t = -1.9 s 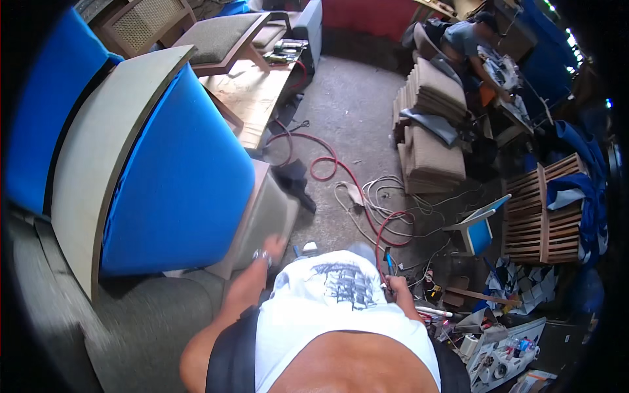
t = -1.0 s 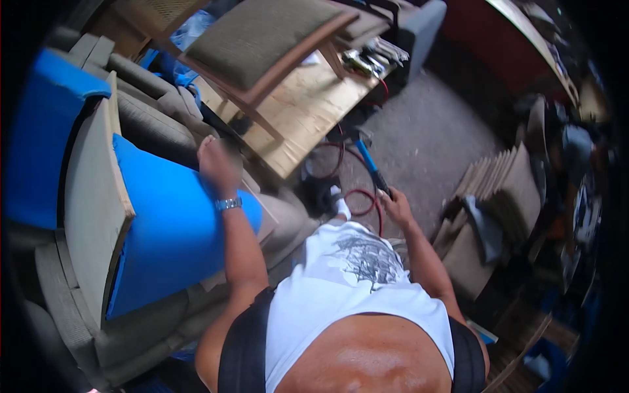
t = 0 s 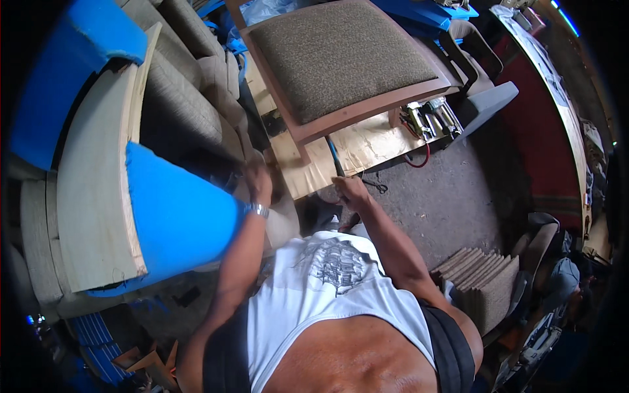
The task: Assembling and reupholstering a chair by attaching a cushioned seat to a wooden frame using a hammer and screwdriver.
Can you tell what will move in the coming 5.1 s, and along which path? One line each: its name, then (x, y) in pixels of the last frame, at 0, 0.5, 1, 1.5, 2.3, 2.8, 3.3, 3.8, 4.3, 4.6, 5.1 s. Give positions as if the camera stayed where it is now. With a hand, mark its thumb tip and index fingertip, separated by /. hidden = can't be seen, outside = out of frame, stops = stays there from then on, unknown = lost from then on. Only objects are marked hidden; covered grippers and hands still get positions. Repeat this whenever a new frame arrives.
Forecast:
blue-handled claw hammer: (335, 159) (366, 203) (426, 195) (444, 156) (414, 97) (413, 85) stops
wooden chair frame with cane back: (251, 34) (251, 34) outside outside outside outside outside outside outside outside outside
grey-brown fabric seat cushion: (339, 59) (339, 59) (346, 57) (352, 48) (344, 43) (346, 32) (348, 32) (359, 44) (469, 50) (490, 63) (447, 35)
left hand: (253, 161)/(258, 166) (292, 194)/(281, 189) (339, 113)/(310, 82) (360, 89)/(323, 77) (332, 71)/(313, 72) (335, 41)/(317, 54) (308, 35)/(292, 65) (362, 105)/(340, 107) (479, 69)/(453, 49) (492, 54)/(478, 40) (440, 24)/(426, 9)
right hand: (331, 182)/(335, 186) (367, 223)/(371, 227) (418, 213)/(418, 218) (456, 170)/(458, 175) (431, 98)/(435, 101) (434, 50)/(430, 52) (442, 29)/(432, 19) (455, 48)/(444, 48) (507, 106)/(488, 102) (514, 120)/(501, 119) (481, 59)/(473, 71)

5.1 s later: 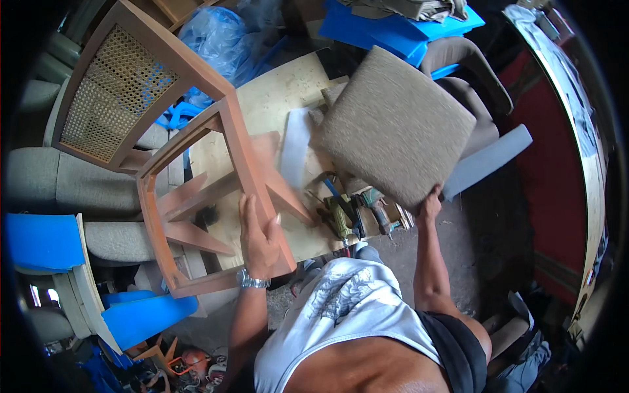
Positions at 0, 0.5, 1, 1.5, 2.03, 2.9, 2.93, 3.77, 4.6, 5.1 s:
wooden chair frame with cane back: (182, 140) (204, 127) (210, 130) (204, 137) (172, 152) (157, 146) stops
grey-brown fabric seat cushion: (395, 128) (313, 89) (305, 93) stops
grey-brown fabric seat cushion: (373, 128) (373, 128) (385, 134) (397, 125) (425, 145) (205, 240) (206, 238) (202, 204) stops
left hand: (276, 220)/(252, 197) (284, 215)/(262, 195) (288, 216)/(267, 197) (284, 223)/(262, 203) (236, 239)/(229, 219) (148, 308)/(152, 300) (149, 307)/(153, 299) (146, 296)/(151, 283) (92, 369)/(88, 360) unknown
right hand: (439, 182)/(427, 191) (337, 123)/(342, 131) (405, 155)/(402, 163) (388, 138)/(386, 138) (473, 242)/(480, 220) (205, 236)/(224, 226) (204, 235)/(224, 224) (211, 192)/(227, 163) (232, 175)/(226, 154) unknown

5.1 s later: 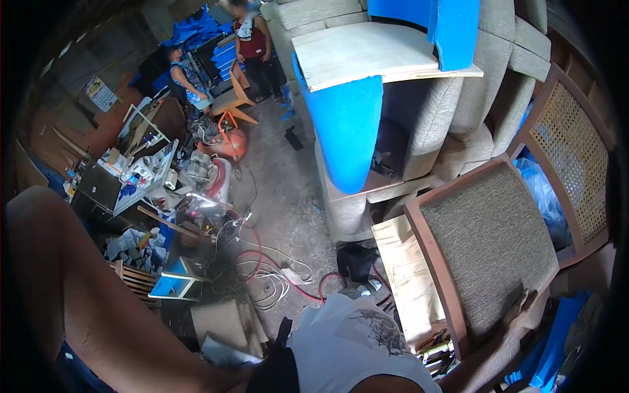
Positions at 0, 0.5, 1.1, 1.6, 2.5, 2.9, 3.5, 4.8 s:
grey-brown fabric seat cushion: (486, 246) (486, 246) (486, 246) (486, 246) (486, 246) (486, 246) (486, 246) (492, 265)
left hand: (257, 69)/(286, 58) (133, 100)/(160, 74) (82, 150)/(95, 120) (124, 174)/(136, 147) (127, 175)/(137, 146) (444, 136)/(461, 122) (481, 209)/(494, 202) (523, 191)/(519, 186)

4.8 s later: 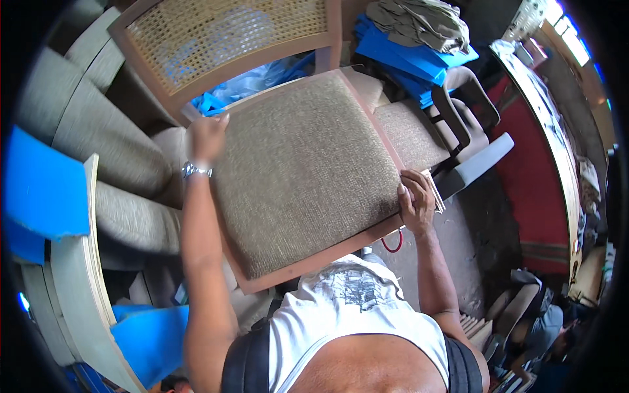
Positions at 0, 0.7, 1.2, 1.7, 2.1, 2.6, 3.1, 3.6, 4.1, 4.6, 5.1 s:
grey-brown fabric seat cushion: (303, 175) (304, 168) (288, 175) (332, 169) (381, 156) (347, 170) (289, 186) (297, 174) (311, 190) (316, 181) (339, 187)
left hand: (225, 120)/(218, 122) (272, 243)/(242, 228) (332, 286)/(326, 281) (360, 261)/(356, 252) (373, 270)/(365, 259) (302, 247)/(299, 233) (228, 258)/(225, 247) (262, 245)/(235, 232) (271, 271)/(235, 247) (275, 272)/(248, 263) (304, 300)/(285, 288)
right hand: (400, 188)/(402, 178) (368, 111)/(367, 100) (295, 77)/(297, 66) (356, 68)/(366, 70) (439, 105)/(442, 113) (434, 153)/(431, 151) (382, 181)/(389, 164) (375, 172)/(374, 163) (421, 173)/(414, 157) (407, 205)/(410, 175) (424, 210)/(427, 183)

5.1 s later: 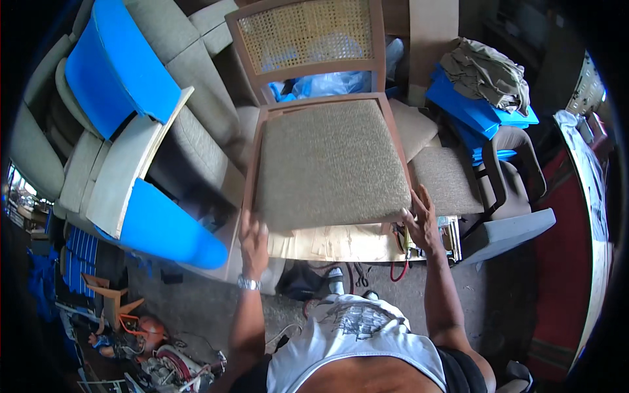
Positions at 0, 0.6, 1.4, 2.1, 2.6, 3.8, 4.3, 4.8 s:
wooden chair frame with cane back: (322, 99) (322, 99) (322, 99) (319, 101) (311, 100) (325, 99) (325, 100) (289, 96)
grey-brown fabric seat cushion: (331, 165) (364, 195) (320, 156) (328, 166) (314, 155) (346, 153) (357, 146) (338, 149)
left hand: (263, 230)/(258, 218) (296, 209)/(281, 189) (270, 200)/(245, 184) (262, 203)/(250, 188) (246, 189)/(244, 182) (342, 103)/(338, 97) (371, 97)/(366, 96) (338, 83)/(340, 85)
right hand: (402, 214)/(413, 190) (422, 209)/(439, 196) (375, 141)/(386, 130) (388, 195)/(404, 170) (383, 188)/(386, 172) (407, 178)/(406, 175) (415, 174)/(417, 162) (405, 177)/(402, 163)

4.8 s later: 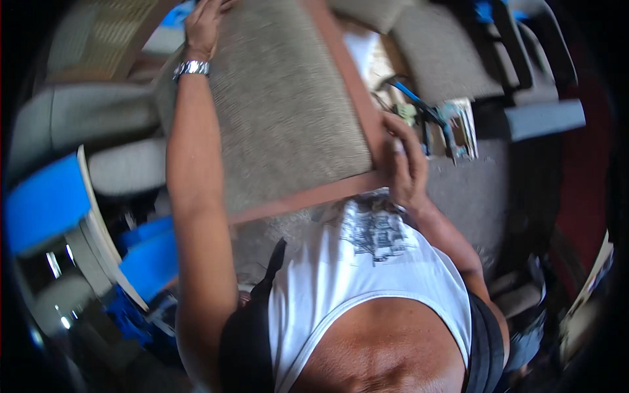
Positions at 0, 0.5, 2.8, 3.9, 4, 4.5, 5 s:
wooden chair frame with cane back: (182, 39) (130, 87) (140, 89) outside outside outside outside
grey-brown fabric seat cushion: (270, 108) (188, 154) (221, 141) (360, 77) (360, 84) stops
left hand: outside (181, 212)/(185, 194) (193, 200)/(210, 181) (199, 110)/(188, 99) (199, 110)/(198, 99) (267, 27)/(238, 4) outside
right hand: (398, 147)/(390, 120) (286, 140)/(269, 118) (206, 244)/(193, 236) (536, 118)/(491, 86) (527, 116)/(487, 91) (512, 120)/(488, 102) (498, 113)/(481, 97)

